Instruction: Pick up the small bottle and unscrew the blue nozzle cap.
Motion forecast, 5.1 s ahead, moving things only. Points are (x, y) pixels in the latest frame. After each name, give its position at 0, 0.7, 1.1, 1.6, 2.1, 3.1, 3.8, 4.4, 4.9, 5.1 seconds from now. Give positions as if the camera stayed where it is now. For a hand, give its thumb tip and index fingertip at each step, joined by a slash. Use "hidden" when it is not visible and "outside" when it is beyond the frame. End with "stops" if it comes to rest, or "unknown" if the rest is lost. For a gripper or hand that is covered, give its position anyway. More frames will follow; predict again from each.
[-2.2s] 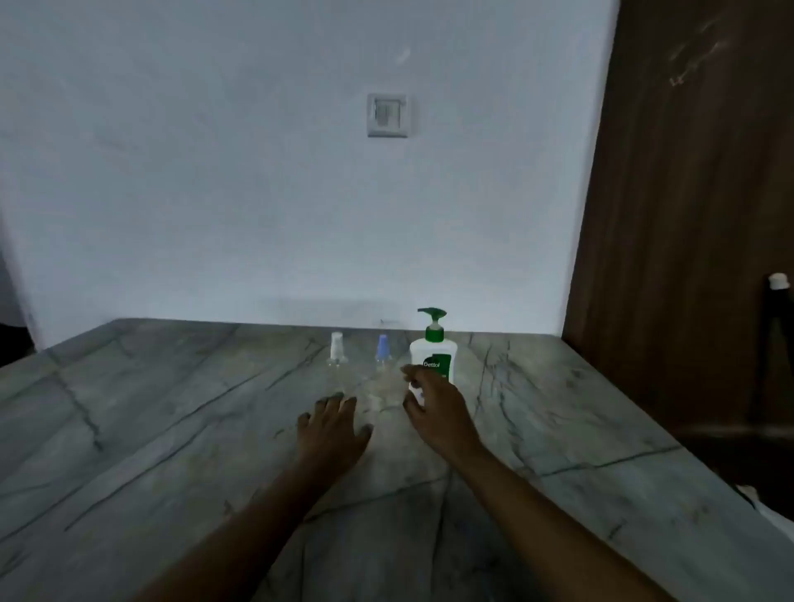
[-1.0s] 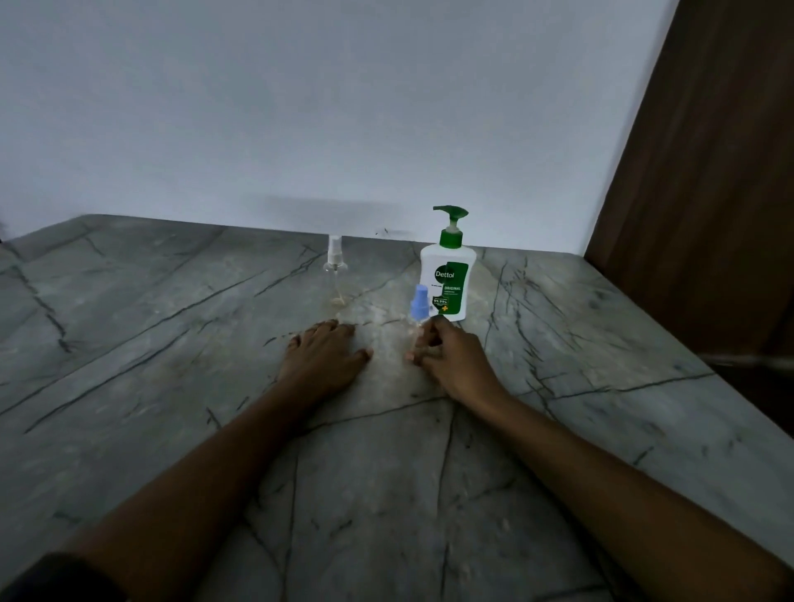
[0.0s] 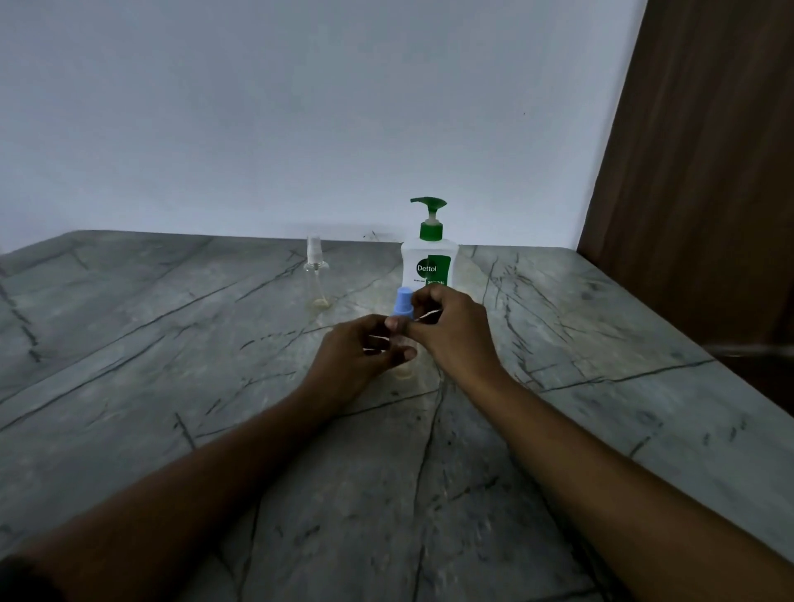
blue spray nozzle cap with tube: (403, 303) (404, 307) (403, 302) (402, 303) (404, 301) (404, 302) (405, 302) (407, 287) (463, 233) (482, 248)
right hand: (386, 315)/(405, 302) (404, 323)/(399, 294) (394, 314)/(404, 301) (389, 316)/(409, 308) (390, 316)/(413, 299) (396, 325)/(406, 288) (386, 323)/(410, 294) (404, 307)/(403, 278) (452, 248)/(460, 231) (470, 254)/(472, 253)

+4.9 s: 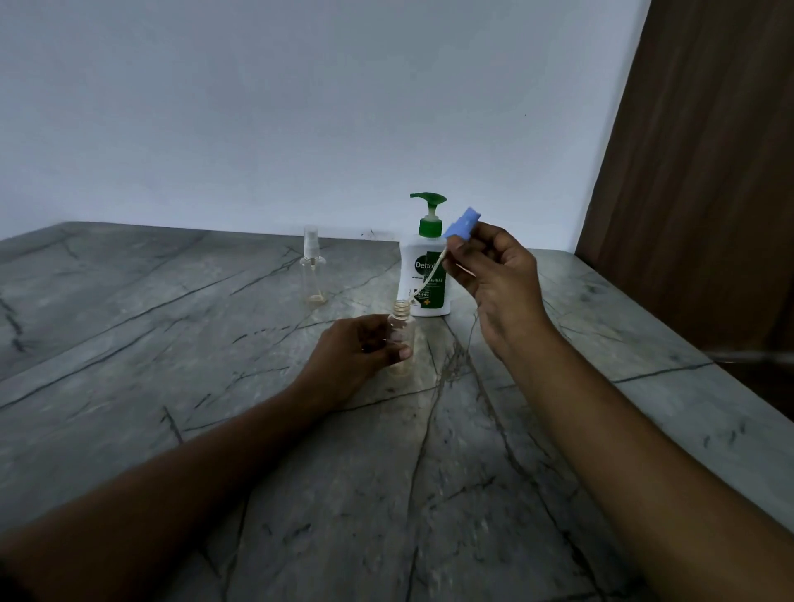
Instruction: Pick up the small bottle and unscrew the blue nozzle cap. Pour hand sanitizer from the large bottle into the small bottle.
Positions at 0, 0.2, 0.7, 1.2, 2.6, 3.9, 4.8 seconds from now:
small clear plastic bottle: (401, 340) (400, 340) (392, 334) (385, 327) (383, 328) (371, 313) (363, 289)
blue spray nozzle cap with tube: (463, 226) (481, 242) (478, 336) (486, 341) (506, 344) (514, 340) (514, 340)
white and green Dettol pump bottle: (426, 274) (426, 274) (426, 274) (426, 274) (426, 274) (424, 270) (453, 326)
left hand: (410, 349)/(405, 323) (411, 350)/(405, 320) (404, 343)/(395, 314) (399, 334)/(387, 306) (397, 332)/(386, 308) (385, 317)/(368, 289) (381, 296)/(369, 268)
right hand: (451, 241)/(459, 224) (469, 248)/(471, 247) (473, 343)/(480, 343) (484, 317)/(497, 327) (474, 320)/(504, 341) (419, 268)/(443, 238) (448, 330)/(451, 298)

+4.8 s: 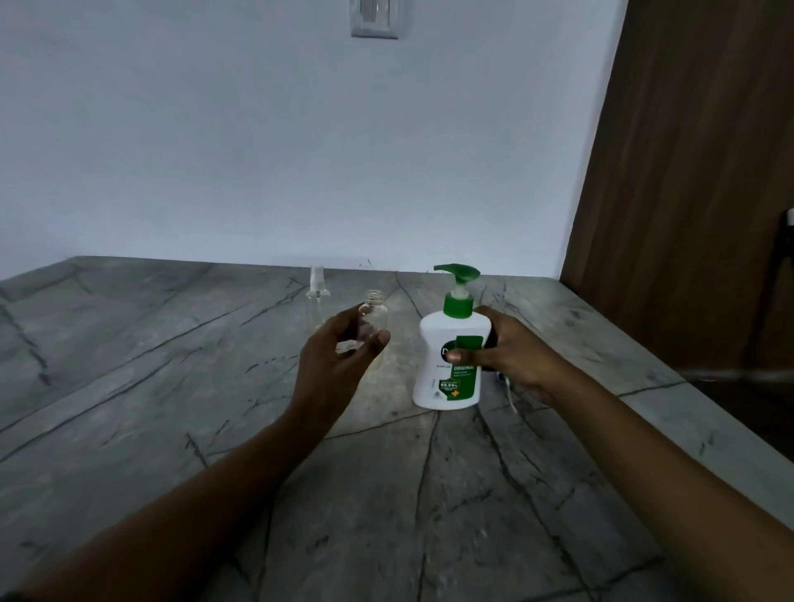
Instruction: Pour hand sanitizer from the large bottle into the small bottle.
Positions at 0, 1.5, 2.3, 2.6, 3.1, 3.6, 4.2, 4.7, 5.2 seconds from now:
small clear plastic bottle: (371, 324) (406, 300) (411, 296) (411, 297) (412, 294) (415, 296) (416, 298) (415, 298) (414, 308)
white and green Dettol pump bottle: (452, 357) (465, 352) (461, 346) (462, 341) (462, 327) (462, 326) (459, 334) stops
left hand: (387, 331)/(375, 305) (427, 310)/(412, 276) (437, 304)/(418, 259) (434, 306)/(415, 264) (434, 304)/(419, 263) (436, 309)/(425, 265) (438, 310)/(424, 267) (433, 310)/(423, 266) (436, 318)/(423, 278)
right hand: (447, 360)/(448, 329) (472, 279)/(470, 255) (465, 292)/(459, 272) (462, 296)/(462, 272) (464, 283)/(459, 262) (469, 279)/(458, 273) (464, 295)/(459, 277) (461, 292)/(459, 273) (460, 293)/(453, 288)

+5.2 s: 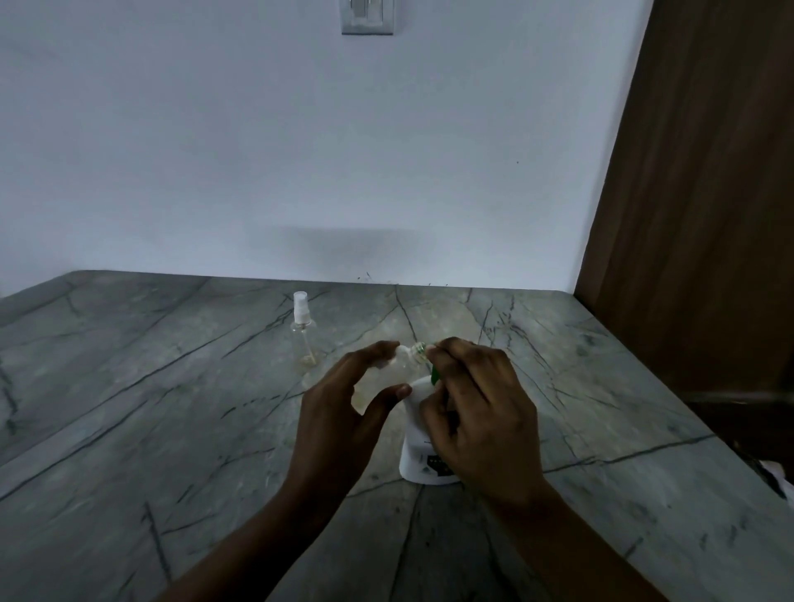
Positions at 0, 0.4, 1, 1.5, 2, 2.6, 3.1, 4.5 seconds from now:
right hand: (438, 365)/(436, 346) (445, 359)/(442, 331) (445, 363)/(437, 346) (445, 364)/(440, 332) (438, 366)/(438, 342) (438, 365)/(436, 333) (438, 364)/(436, 335) (440, 368)/(438, 342)

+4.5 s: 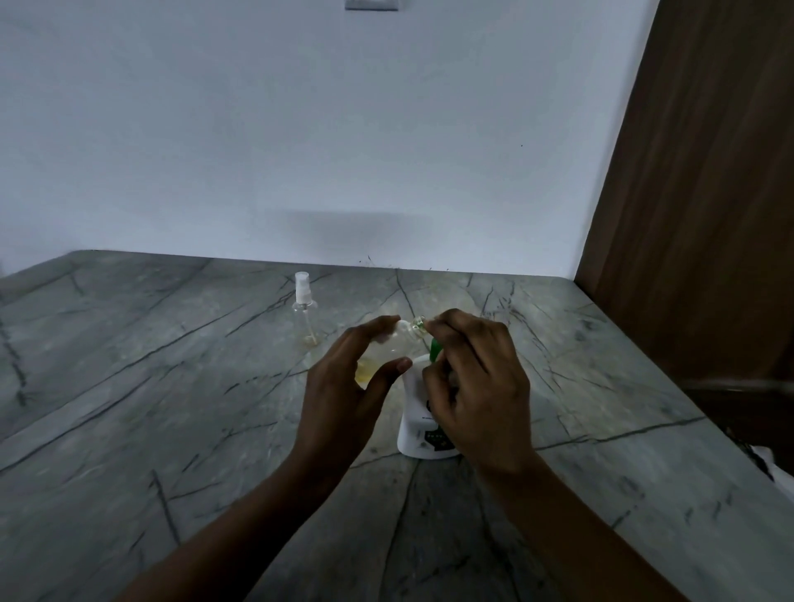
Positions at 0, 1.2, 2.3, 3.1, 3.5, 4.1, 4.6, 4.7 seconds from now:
right hand: (439, 344)/(437, 320) (444, 337)/(437, 312) (446, 337)/(437, 310) (446, 340)/(440, 309) (446, 336)/(440, 309) (443, 345)/(436, 320) (453, 334)/(441, 309) (450, 335)/(441, 309)

